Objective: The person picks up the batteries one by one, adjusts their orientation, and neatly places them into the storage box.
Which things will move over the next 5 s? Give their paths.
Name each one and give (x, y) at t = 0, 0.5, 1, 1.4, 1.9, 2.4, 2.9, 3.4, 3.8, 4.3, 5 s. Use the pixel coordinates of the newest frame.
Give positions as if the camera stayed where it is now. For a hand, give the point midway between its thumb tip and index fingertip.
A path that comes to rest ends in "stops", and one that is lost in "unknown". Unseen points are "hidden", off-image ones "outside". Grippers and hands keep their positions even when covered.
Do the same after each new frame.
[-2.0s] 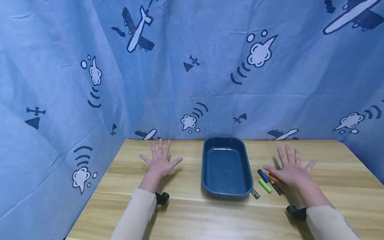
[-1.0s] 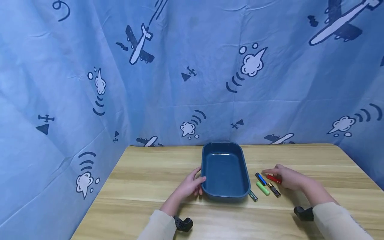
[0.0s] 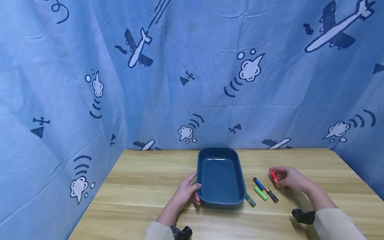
red battery: (274, 176) (273, 167) (265, 164) (261, 159) (254, 154) (247, 151) (239, 147) (231, 147) (225, 148) (219, 150) (215, 153)
right hand: (280, 177) (278, 168) (270, 164) (266, 158) (259, 154) (253, 151) (244, 147) (237, 147) (231, 148) (225, 149) (221, 152)

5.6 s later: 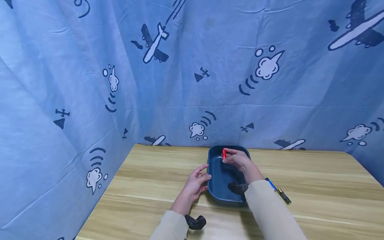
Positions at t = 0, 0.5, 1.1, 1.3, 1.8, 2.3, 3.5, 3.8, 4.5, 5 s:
red battery: (224, 155) (219, 160) (216, 163) stops
black and gold battery: (284, 197) (284, 197) (284, 197) (284, 197) (284, 197) (284, 197) (284, 197) (286, 196) (288, 181) (285, 171)
right hand: (229, 154) (225, 161) (222, 162) (221, 163) (221, 164) (221, 163) (290, 196) (290, 198) (292, 184) (290, 173)

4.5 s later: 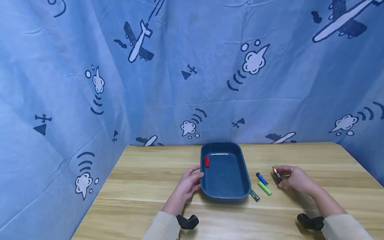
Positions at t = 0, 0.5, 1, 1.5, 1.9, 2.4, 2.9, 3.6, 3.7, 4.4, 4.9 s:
black and gold battery: (278, 175) (274, 165) (265, 159) (254, 154) (248, 150) (243, 147) (234, 148) (224, 148) (221, 149) (216, 153) (213, 157)
right hand: (282, 177) (279, 167) (270, 160) (258, 154) (252, 150) (248, 148) (240, 148) (230, 147) (228, 148) (222, 153) (219, 157)

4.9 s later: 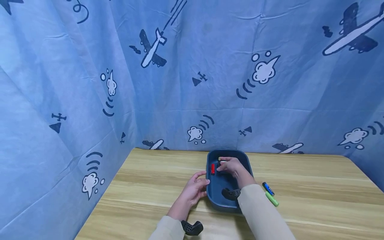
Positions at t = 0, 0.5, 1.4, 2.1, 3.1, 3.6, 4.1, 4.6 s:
blue battery: (268, 189) (268, 189) (268, 189) (268, 189) (268, 189) (269, 189) (272, 181) (271, 173)
right hand: (225, 164) (223, 167) (222, 169) (238, 154) (274, 189) (273, 190) (278, 183) (276, 174)

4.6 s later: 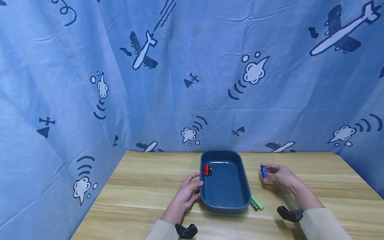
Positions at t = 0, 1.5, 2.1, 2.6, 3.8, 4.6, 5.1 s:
blue battery: (264, 172) (258, 165) (254, 161) (251, 157) (235, 153) (223, 154) (219, 155)
right hand: (269, 173) (263, 165) (258, 161) (255, 157) (240, 151) (229, 152) (225, 154)

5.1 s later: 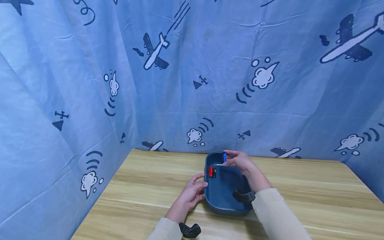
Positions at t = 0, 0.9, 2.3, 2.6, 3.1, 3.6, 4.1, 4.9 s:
blue battery: (225, 157) (221, 162) (218, 170) stops
right hand: (230, 157) (226, 162) (224, 171) (223, 171) (223, 171) (254, 157) (266, 200) (268, 199)

